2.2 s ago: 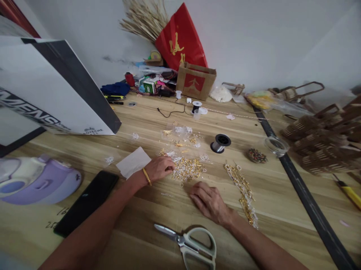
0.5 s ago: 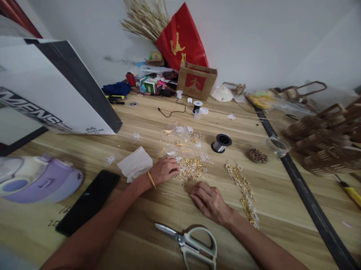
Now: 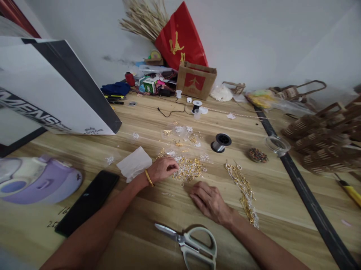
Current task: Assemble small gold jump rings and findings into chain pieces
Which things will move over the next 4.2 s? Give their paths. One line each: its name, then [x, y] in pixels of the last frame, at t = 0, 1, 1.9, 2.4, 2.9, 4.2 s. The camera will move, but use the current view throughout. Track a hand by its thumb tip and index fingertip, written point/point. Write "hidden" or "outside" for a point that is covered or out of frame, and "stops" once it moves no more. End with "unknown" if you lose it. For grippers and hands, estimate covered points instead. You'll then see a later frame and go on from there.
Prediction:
left hand: [178, 169]/[178, 171] [171, 175]/[175, 179] [175, 173]/[178, 174] [175, 173]/[177, 175] [177, 173]/[177, 175] [177, 170]/[176, 173]

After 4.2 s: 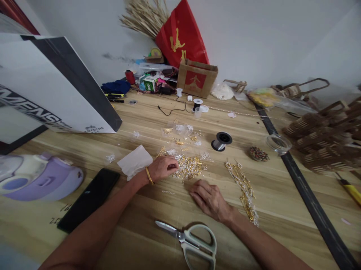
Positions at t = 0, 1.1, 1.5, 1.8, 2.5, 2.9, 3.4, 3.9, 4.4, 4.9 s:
small gold jump ring: hidden [182, 170] [189, 178] [191, 181] [191, 180] [191, 181] [191, 182] [192, 183] stops
left hand: [178, 168]/[177, 171] [182, 169]/[180, 172] [189, 180]/[186, 182] [189, 181]/[188, 183] [189, 181]/[189, 183] [189, 181]/[188, 184] [189, 182]/[189, 185] [190, 184]/[190, 186] stops
right hand: [193, 195]/[190, 193] [193, 199]/[189, 199] [198, 189]/[196, 191] [199, 190]/[197, 191] [199, 188]/[197, 190] [199, 188]/[197, 190] [198, 189]/[197, 191] [198, 189]/[196, 191] [197, 190]/[195, 191] [195, 190]/[192, 188]

